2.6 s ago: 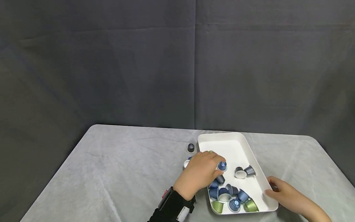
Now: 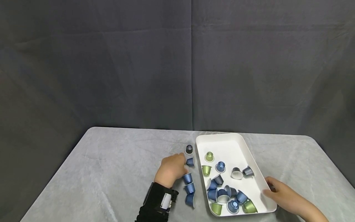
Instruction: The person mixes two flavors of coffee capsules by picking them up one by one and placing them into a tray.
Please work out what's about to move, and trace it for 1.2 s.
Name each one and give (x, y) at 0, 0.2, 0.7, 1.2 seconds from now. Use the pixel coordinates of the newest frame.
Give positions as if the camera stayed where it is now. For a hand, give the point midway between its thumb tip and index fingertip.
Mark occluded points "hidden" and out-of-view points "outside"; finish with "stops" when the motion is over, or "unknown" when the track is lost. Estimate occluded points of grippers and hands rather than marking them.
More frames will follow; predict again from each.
green coffee capsule: hidden hidden (188, 153) (197, 156)
left hand: (184, 166) (184, 163) (189, 156) (199, 154)

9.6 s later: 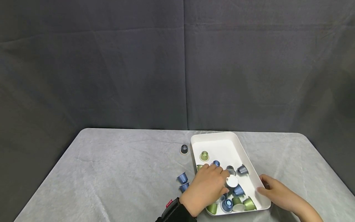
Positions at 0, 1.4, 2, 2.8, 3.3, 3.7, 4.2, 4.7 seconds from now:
blue coffee capsule: (232, 181) (239, 177) stops
left hand: (225, 179) (204, 165) (190, 167) (189, 174) (187, 174) (183, 175) (184, 167) (188, 157)

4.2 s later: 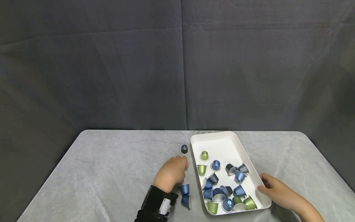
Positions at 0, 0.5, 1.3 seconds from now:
left hand: (184, 168) (188, 157) (207, 157)

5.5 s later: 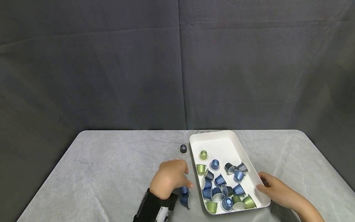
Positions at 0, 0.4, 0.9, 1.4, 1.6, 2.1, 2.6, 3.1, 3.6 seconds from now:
blue coffee capsule: (184, 190) (184, 190) (185, 191) hidden hidden hidden hidden (190, 150) hidden
left hand: (190, 177) (188, 180) (188, 182) (183, 171) (183, 166) (186, 161) (186, 154) (192, 146) unknown

